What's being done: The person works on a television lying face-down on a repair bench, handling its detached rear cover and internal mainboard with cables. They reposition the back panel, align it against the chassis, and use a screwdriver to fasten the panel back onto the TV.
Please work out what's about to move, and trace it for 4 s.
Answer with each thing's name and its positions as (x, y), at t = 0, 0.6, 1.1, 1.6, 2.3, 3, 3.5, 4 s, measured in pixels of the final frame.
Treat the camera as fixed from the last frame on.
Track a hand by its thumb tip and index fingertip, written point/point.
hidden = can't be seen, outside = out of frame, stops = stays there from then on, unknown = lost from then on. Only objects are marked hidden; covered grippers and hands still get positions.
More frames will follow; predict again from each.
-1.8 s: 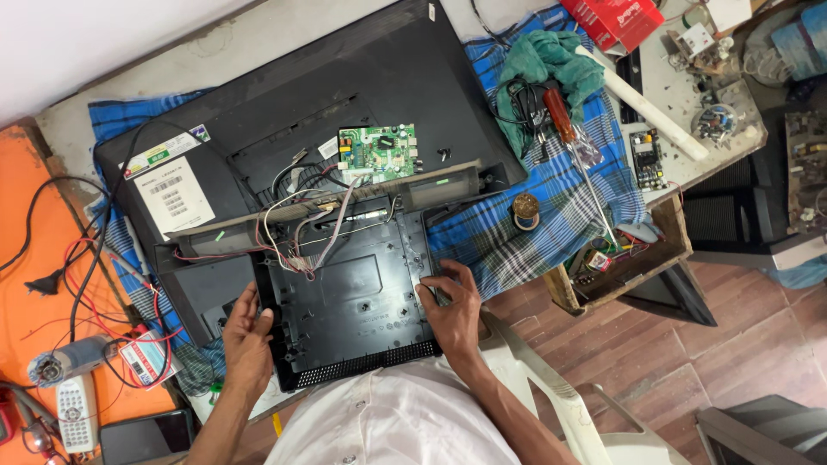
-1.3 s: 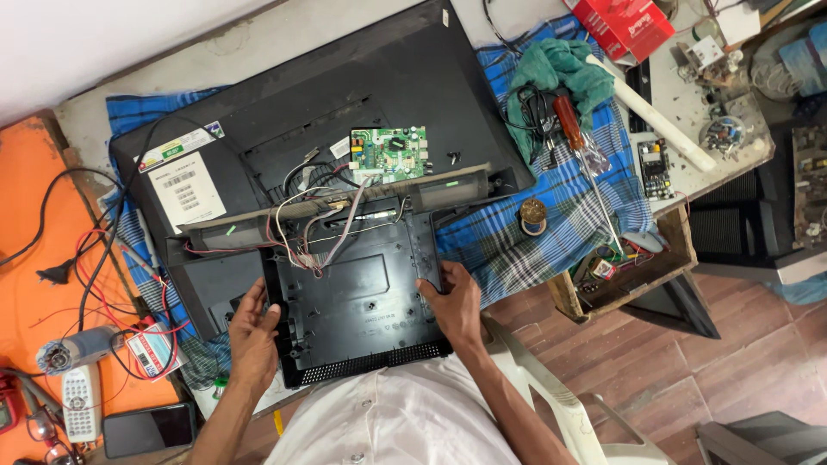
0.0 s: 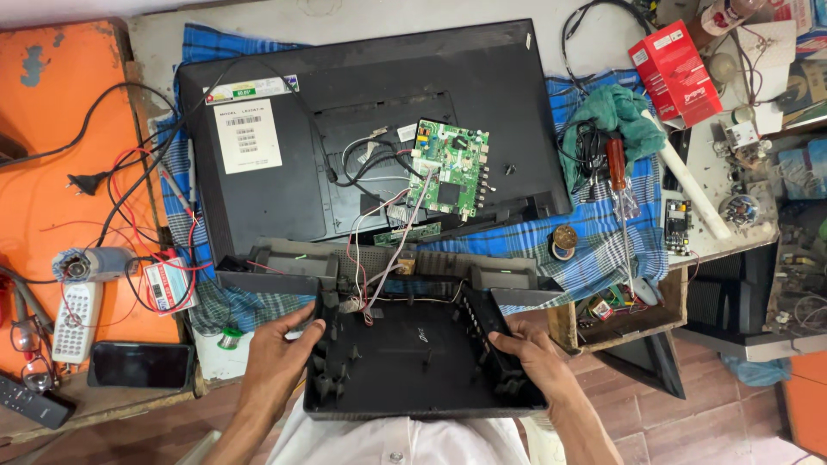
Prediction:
black plastic TV rear cover with speakers: (407, 338) (406, 336) (410, 329) (430, 347) (468, 379) (470, 393) (474, 405) (483, 417)
left hand: (323, 326)/(320, 302) (322, 319)/(318, 308) (331, 311)/(326, 297) (338, 327)/(327, 308) (400, 365)/(383, 346) (382, 378)/(386, 360) (378, 425)/(400, 367) (393, 425)/(405, 383)
right hand: (497, 335)/(496, 334) (498, 334)/(503, 323) (508, 345)/(511, 314) (514, 355)/(514, 335) (624, 330)/(625, 300) (544, 347)/(531, 330) (550, 416)/(528, 391) (598, 438)/(541, 410)

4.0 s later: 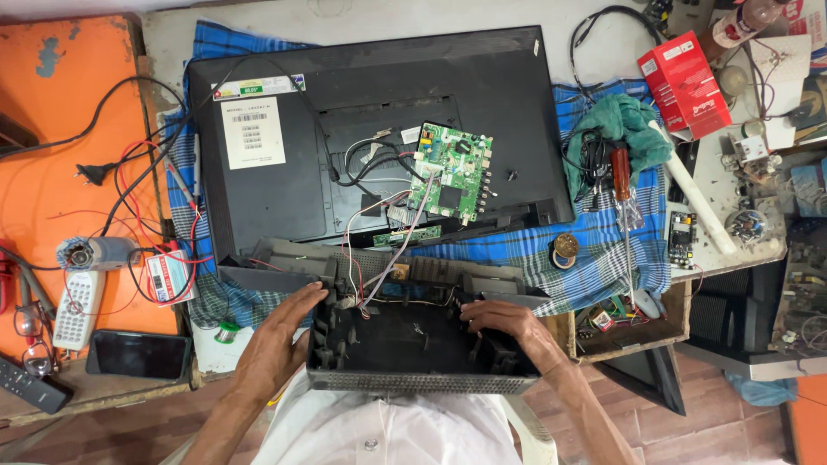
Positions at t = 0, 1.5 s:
black plastic TV rear cover with speakers: (403, 328) (405, 361)
left hand: (309, 337)/(322, 292) (289, 348)/(322, 301)
right hand: (517, 340)/(475, 331) (487, 362)/(467, 337)

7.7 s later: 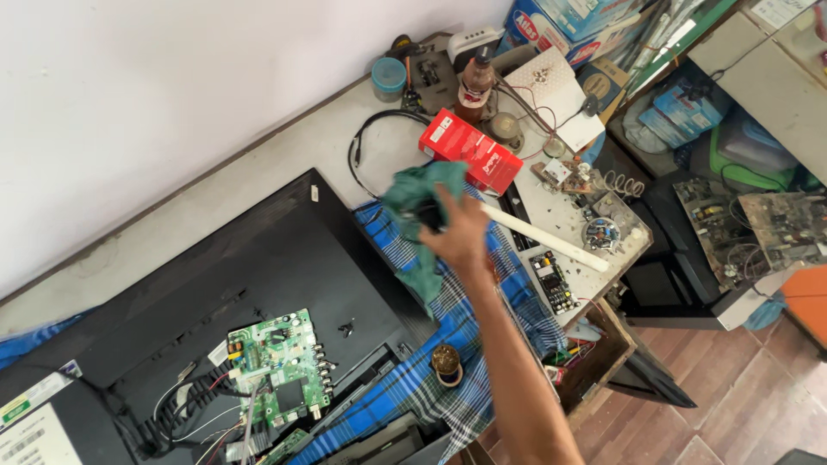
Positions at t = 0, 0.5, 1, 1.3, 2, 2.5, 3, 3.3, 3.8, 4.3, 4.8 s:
green cloth rag: (421, 207) (439, 204) (448, 182) (452, 179) (436, 196) (412, 198) stops
black plastic port panel strip: hidden hidden hidden hidden hidden (278, 395) outside outside outside outside outside
black power adapter with cord: (433, 217) (461, 195) (469, 200) stops
right hand: (428, 229)/(445, 188) (441, 209)/(461, 168) (415, 249)/(416, 235) (413, 263)/(420, 244) (401, 277)/(391, 278) (309, 422)/(304, 387) outside outside outside outside outside

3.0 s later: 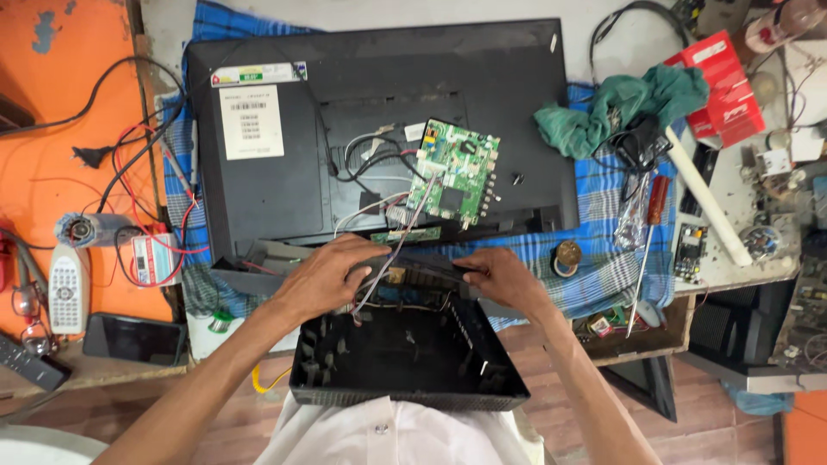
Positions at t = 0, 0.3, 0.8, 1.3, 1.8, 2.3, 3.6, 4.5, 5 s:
black plastic port panel strip: (416, 267) (412, 275) (418, 288) (424, 288) (426, 289) (432, 285) (454, 263) (461, 223) (459, 225)
left hand: (369, 273)/(390, 250) (356, 306)/(394, 283) (374, 288)/(380, 288) (391, 272)/(404, 268) (396, 282)/(404, 271) (400, 281)/(411, 269) (423, 264)/(436, 249) (406, 240)/(431, 204) (408, 237)/(429, 201)
right hand: (466, 279)/(455, 259) (447, 289)/(437, 275) (450, 291)/(440, 279) (455, 289)/(445, 279) (456, 285)/(452, 275) (461, 282)/(458, 273) (481, 262)/(475, 254) (498, 229)/(492, 219) (492, 227)/(488, 216)

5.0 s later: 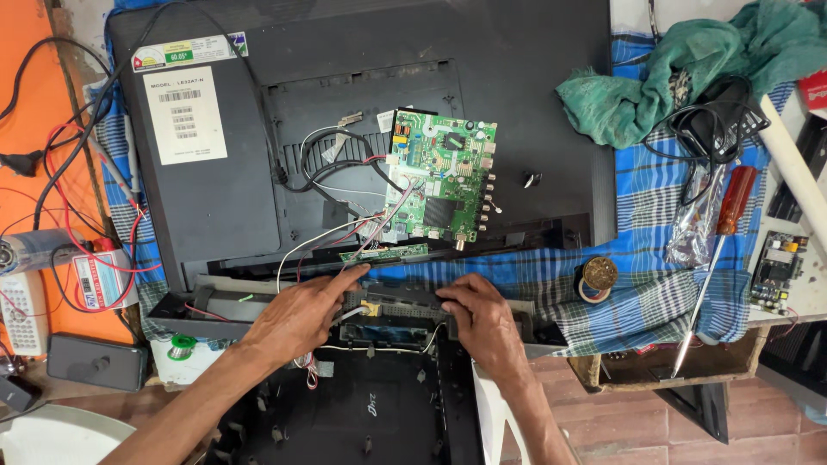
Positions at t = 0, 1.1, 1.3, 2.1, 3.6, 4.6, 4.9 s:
black plastic port panel strip: (401, 300) (399, 299) (398, 296) (376, 339) (368, 347) (363, 358) (364, 358)
left hand: (328, 315)/(360, 262) (343, 308)/(367, 260) (341, 309)/(365, 261) (333, 330)/(354, 308) (324, 334)/(350, 317) (320, 349)/(348, 325) (319, 354)/(349, 328)
right hand: (449, 303)/(444, 287) (450, 304)/(438, 291) (447, 305)/(438, 291) (420, 329)/(415, 319) (415, 339)/(408, 333) (406, 355)/(404, 343) (406, 356)/(403, 345)

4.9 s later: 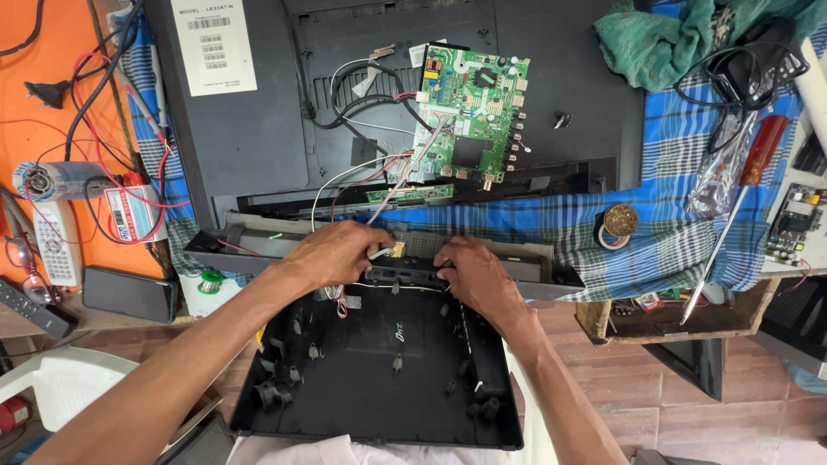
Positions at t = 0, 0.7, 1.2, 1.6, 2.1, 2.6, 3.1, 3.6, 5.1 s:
left hand: (362, 266)/(389, 245) (360, 263)/(392, 244) (354, 271)/(369, 263) (340, 270)/(363, 266) (348, 271)/(365, 266) (353, 273)/(367, 270) (359, 279)/(355, 280) (353, 290)/(361, 285) (211, 386)/(187, 352)
right hand: (443, 273)/(440, 264) (440, 272)/(427, 263) (423, 288)/(407, 260) (422, 288)/(404, 268) (421, 287)/(404, 269) (419, 290)/(403, 271) (435, 278)/(431, 271) (496, 303)/(453, 280) (442, 389)/(427, 354)

